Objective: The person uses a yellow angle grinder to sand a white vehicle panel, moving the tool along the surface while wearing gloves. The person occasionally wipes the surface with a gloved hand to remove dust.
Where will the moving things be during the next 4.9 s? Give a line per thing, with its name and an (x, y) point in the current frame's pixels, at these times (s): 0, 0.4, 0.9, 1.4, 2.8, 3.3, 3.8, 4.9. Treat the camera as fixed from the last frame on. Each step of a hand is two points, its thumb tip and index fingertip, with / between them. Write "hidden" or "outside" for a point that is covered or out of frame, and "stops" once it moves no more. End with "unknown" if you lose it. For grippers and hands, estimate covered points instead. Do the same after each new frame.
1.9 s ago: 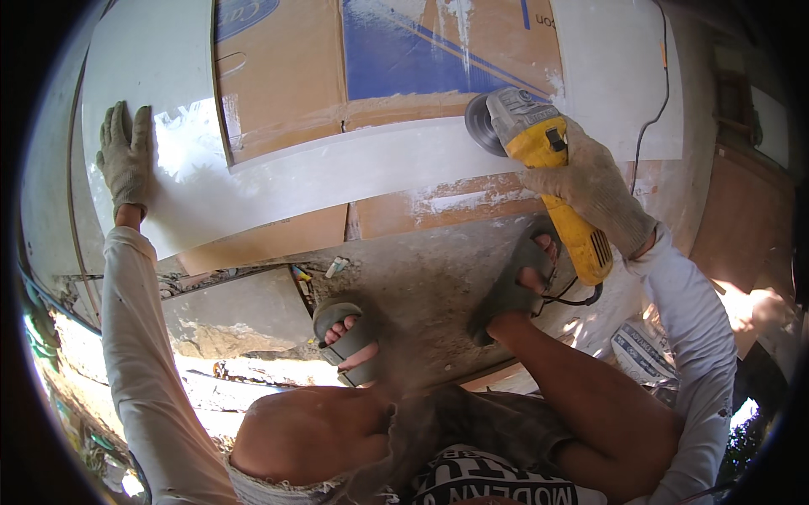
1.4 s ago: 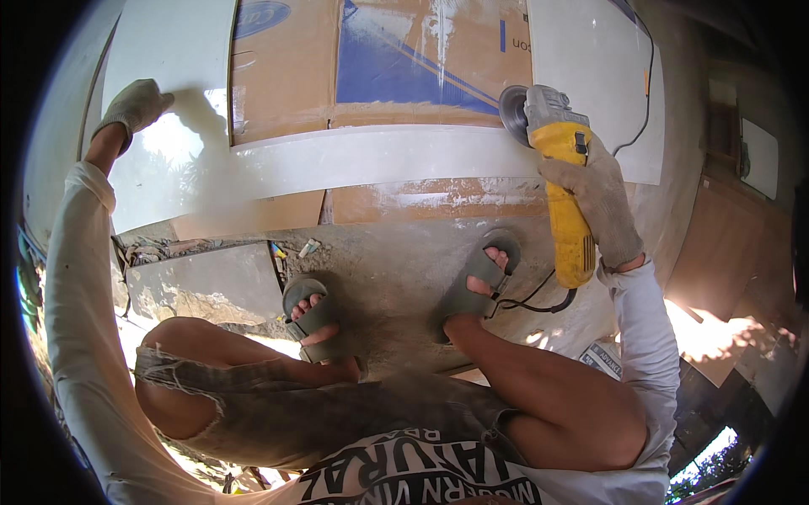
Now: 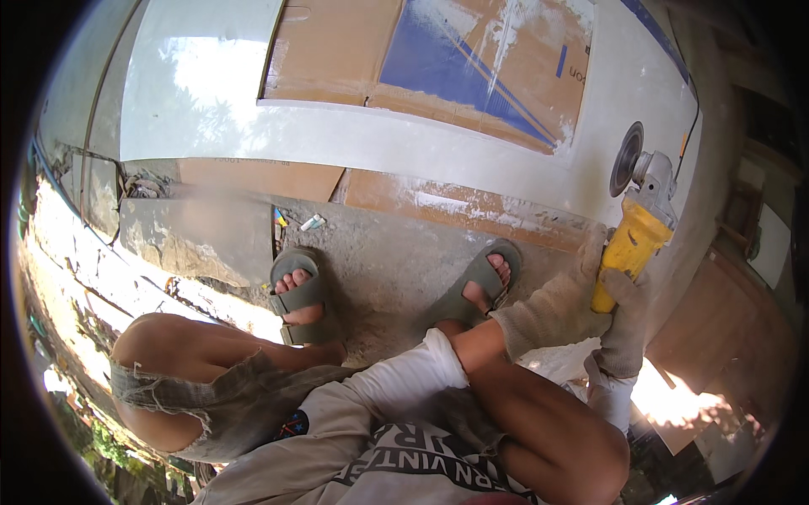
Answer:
yellow angle grinder: (638, 225) (606, 219) (576, 223) (537, 196) (535, 194) (545, 197) (533, 193) (513, 187)
left hand: (611, 314)/(595, 219) (605, 251)/(608, 236) (594, 253)/(591, 234) (558, 203)/(557, 204) (556, 198)/(553, 199) (565, 201)/(562, 204) (554, 195)/(553, 199) (534, 190)/(534, 194)
right hand: (609, 270)/(605, 237) (583, 268)/(590, 232) (541, 307)/(573, 248) (527, 290)/(565, 232) (527, 284)/(564, 231) (533, 285)/(568, 234) (528, 288)/(562, 230) (517, 284)/(549, 223)

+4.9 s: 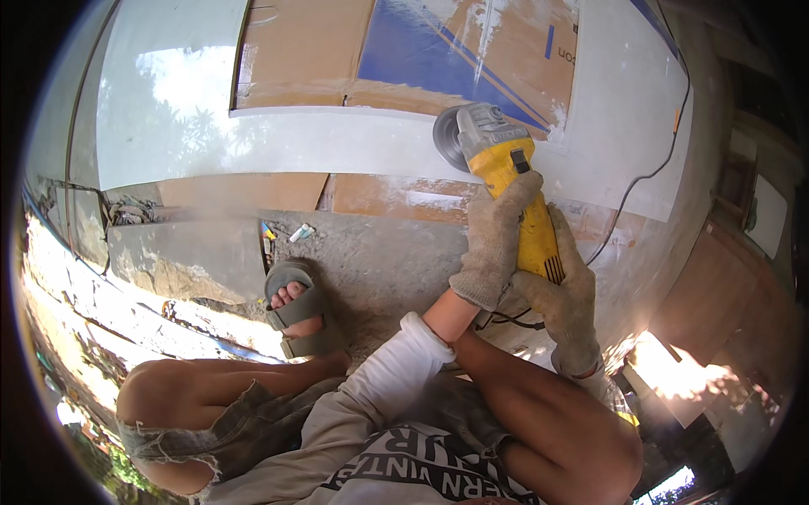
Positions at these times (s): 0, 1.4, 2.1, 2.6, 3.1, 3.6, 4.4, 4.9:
yellow angle grinder: (508, 174) (560, 190) (525, 169) (523, 171) (532, 179) (546, 183) (545, 179) (521, 170)
left hand: (531, 177)/(531, 180) (580, 196)/(577, 200) (548, 171)/(546, 174) (542, 176)/(542, 180) (554, 185)/(550, 187) (565, 190)/(561, 191) (568, 187)/(563, 187) (543, 175)/(543, 178)
right hand: (519, 275)/(548, 209) (546, 280)/(580, 231) (530, 268)/(560, 205) (526, 269)/(559, 204) (530, 273)/(563, 214) (538, 274)/(568, 220) (539, 277)/(567, 220) (524, 269)/(558, 207)

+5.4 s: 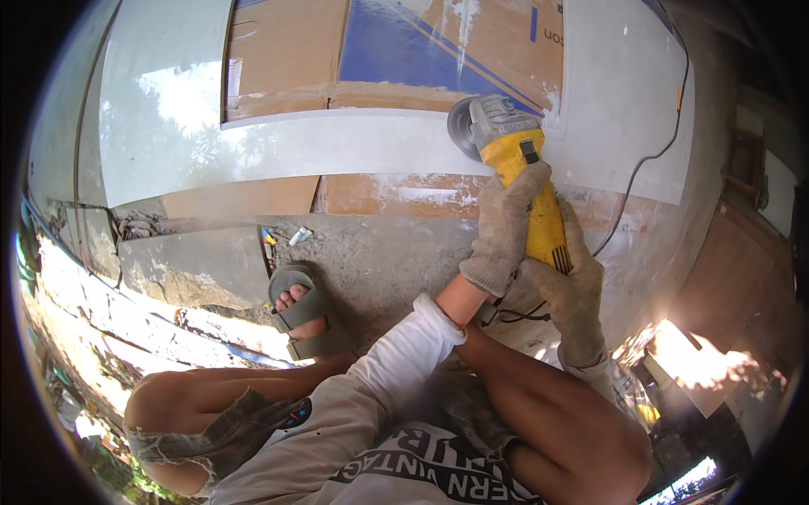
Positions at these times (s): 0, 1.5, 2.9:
yellow angle grinder: (517, 164) (554, 172) (526, 169)
left hand: (538, 167)/(539, 172) (576, 176)/(572, 181) (547, 176)/(548, 177)
right hand: (526, 264)/(558, 199) (551, 262)/(582, 212) (530, 268)/(562, 208)

